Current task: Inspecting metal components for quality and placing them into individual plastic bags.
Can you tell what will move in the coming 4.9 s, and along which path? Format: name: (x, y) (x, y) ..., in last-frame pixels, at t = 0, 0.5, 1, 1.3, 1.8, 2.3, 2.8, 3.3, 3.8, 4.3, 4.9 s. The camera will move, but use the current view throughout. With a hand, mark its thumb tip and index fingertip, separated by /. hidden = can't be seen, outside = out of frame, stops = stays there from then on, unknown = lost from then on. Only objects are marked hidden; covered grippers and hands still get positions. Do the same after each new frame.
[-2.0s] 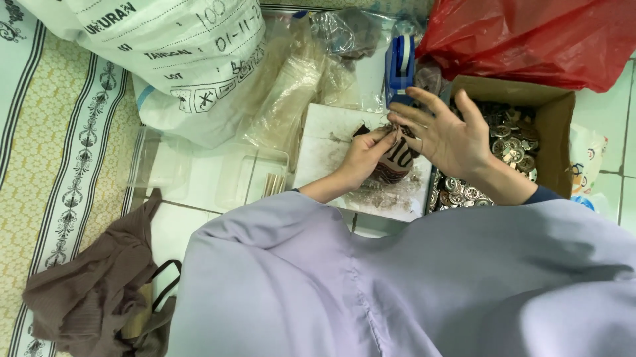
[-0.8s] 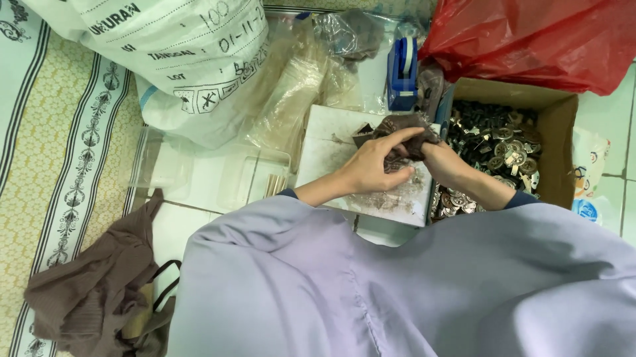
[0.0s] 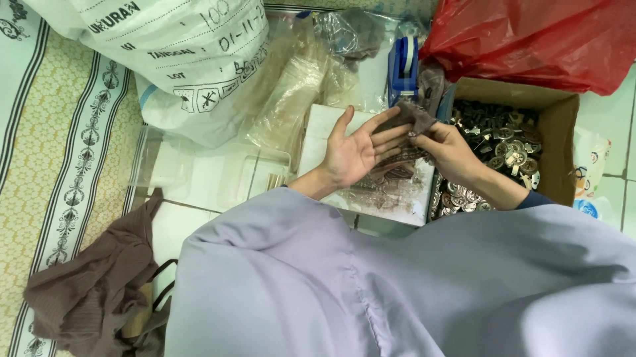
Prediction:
brown patterned cloth: (409, 134) (407, 152) (413, 115) (392, 127) (411, 118) (392, 137) (381, 149) (384, 146) (376, 149) (374, 145) (384, 132)
left hand: (346, 106)/(398, 108) (360, 119)/(402, 112) (354, 112)/(408, 115) (353, 114)/(406, 130) (348, 111)/(405, 126) (352, 119)/(396, 130) (349, 114)/(393, 130) (387, 138)/(392, 126) (397, 138)/(380, 150) (385, 132)/(379, 136) (344, 99)/(396, 114)
right hand: (412, 138)/(406, 133) (419, 119)/(409, 145) (427, 114)/(420, 122) (400, 128)/(391, 128) (446, 94)/(415, 116) (418, 133)/(394, 130) (394, 132)/(386, 132) (405, 123)/(385, 123) (393, 132)/(383, 115) (390, 135)/(383, 120) (382, 142)/(387, 91)

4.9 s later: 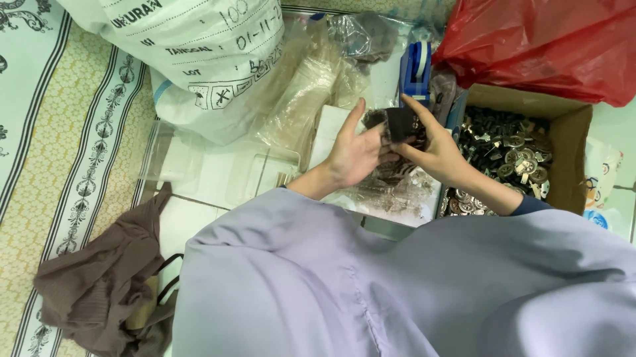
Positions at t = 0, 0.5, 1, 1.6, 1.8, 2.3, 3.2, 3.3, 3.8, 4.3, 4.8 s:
brown patterned cloth: (397, 137) (420, 121) (404, 139) (399, 155) (411, 133) (403, 156) (398, 160) (399, 160) (416, 138) (406, 144) (412, 130)
left hand: (358, 102)/(409, 119) (320, 91)/(367, 88) (339, 111)/(371, 77) (349, 121)/(377, 83) (335, 122)/(361, 81) (334, 105)/(380, 96) (357, 120)/(376, 76) (369, 142)/(379, 78) (363, 154)/(384, 89) (355, 127)/(399, 85) (366, 149)/(395, 96)
right hand: (394, 147)/(402, 96) (466, 81)/(441, 88) (414, 128)/(404, 122) (416, 112)/(399, 126) (441, 90)/(424, 100) (417, 120)/(400, 135) (414, 132)/(394, 131) (410, 129)/(392, 132) (447, 102)/(423, 96) (410, 125)/(400, 121) (432, 90)/(410, 107)

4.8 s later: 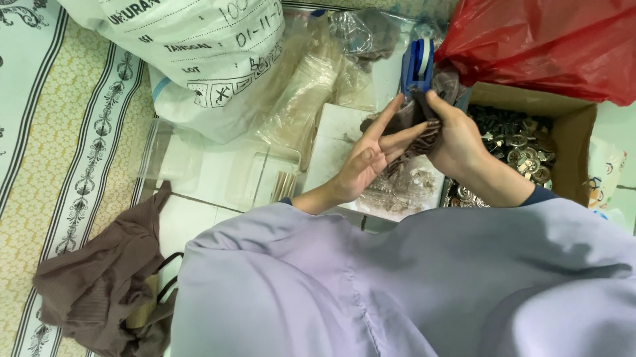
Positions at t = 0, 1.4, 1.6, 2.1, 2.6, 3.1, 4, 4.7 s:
brown patterned cloth: (415, 129) (412, 143) (410, 151) (381, 172) (382, 128) (377, 99) (384, 96) (384, 96)
left hand: (369, 148)/(398, 94) (409, 163)/(404, 160) (394, 145)/(379, 152) (355, 174)/(353, 130) (375, 124)/(371, 123) (372, 104)/(365, 96) (482, 117)/(472, 104) (460, 211)/(470, 186)
right hand: (436, 88)/(414, 105) (430, 111)/(412, 127) (425, 107)/(409, 121) (395, 191)/(390, 163) (396, 133)/(387, 120) (380, 102)/(382, 90) (501, 127)/(497, 119) (477, 224)/(485, 190)

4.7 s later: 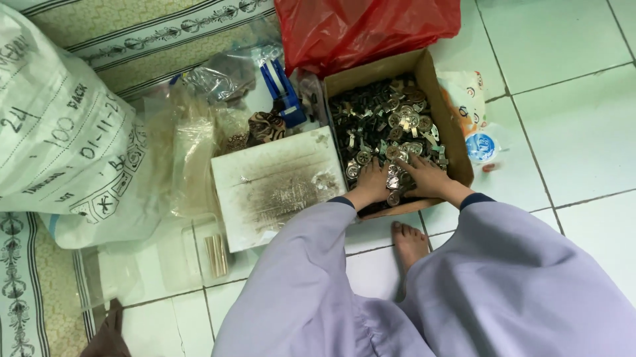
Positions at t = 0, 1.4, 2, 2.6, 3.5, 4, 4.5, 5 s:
round metal component: hidden hidden (389, 148) (393, 150) (301, 175) (296, 171) stops
left hand: (387, 190)/(386, 163) (379, 174)/(380, 164) (379, 147)/(375, 142) (388, 153)/(384, 149) (300, 186)/(304, 175) (307, 198)/(301, 172) (370, 170)/(373, 140) (375, 175)/(377, 155)
right hand: (405, 194)/(397, 161) (411, 161)/(419, 154) (412, 152)/(407, 152) (401, 147)/(400, 146) (322, 198)/(309, 176) (315, 201)/(307, 175) (382, 156)/(385, 129) (389, 184)/(386, 158)

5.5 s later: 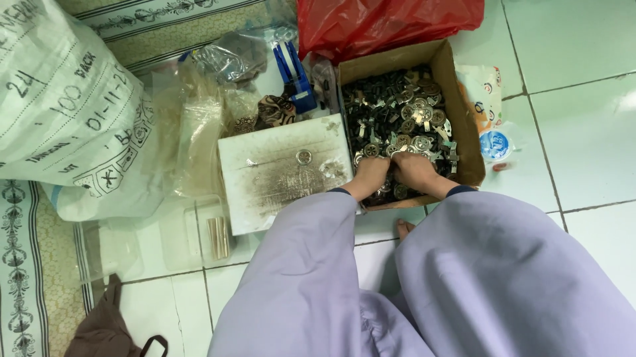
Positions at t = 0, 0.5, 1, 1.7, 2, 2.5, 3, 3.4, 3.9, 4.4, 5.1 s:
round metal component: hidden (397, 149) (377, 138) (309, 158) (302, 161) (299, 160) (300, 159) (294, 160) stops
left hand: (381, 168)/(383, 166) (386, 146)/(386, 143) (379, 140)/(375, 137) (302, 160)/(300, 156) (296, 167)/(293, 154) (301, 177)/(301, 163) (303, 174)/(305, 158) (368, 158)/(371, 136) (386, 182)/(388, 152) (387, 174)/(388, 166) (382, 143)/(384, 141)
right hand: (398, 171)/(396, 161) (402, 143)/(401, 143) (380, 137)/(379, 136) (319, 159)/(316, 151) (315, 180)/(310, 166) (315, 179)/(312, 162) (319, 176)/(311, 160) (379, 136)/(383, 118) (397, 178)/(394, 149) (403, 165)/(398, 156) (401, 141)/(398, 139)

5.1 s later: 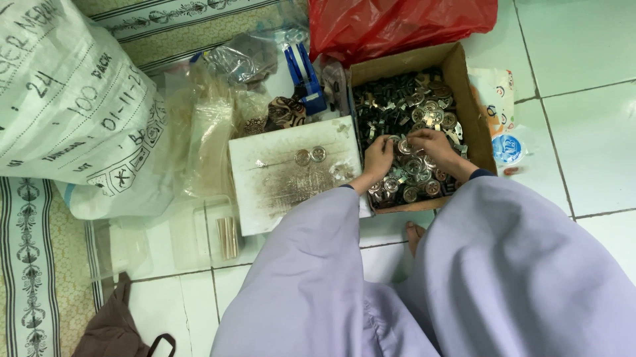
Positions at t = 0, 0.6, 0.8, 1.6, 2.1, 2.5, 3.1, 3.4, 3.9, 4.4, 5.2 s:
round metal component: (404, 146) (397, 138) (388, 131) (316, 149) (302, 157) (296, 155) (295, 151) (294, 153) stops
left hand: (391, 140)/(393, 138) (394, 137)/(395, 134) (386, 130)/(385, 128) (307, 151)/(305, 145) (291, 162)/(291, 154) (300, 167)/(295, 150) (309, 174)/(301, 153) (315, 170)/(308, 151) (377, 159)/(380, 140) (387, 184)/(389, 157) (390, 177)/(392, 164)
right hand: (411, 139)/(407, 136) (405, 138)/(402, 134) (398, 132)/(395, 134) (323, 152)/(324, 148) (317, 172)/(308, 155) (315, 180)/(308, 155) (315, 179)/(310, 152) (321, 174)/(313, 150) (390, 171)/(390, 137) (406, 178)/(394, 164) (411, 164)/(407, 157)

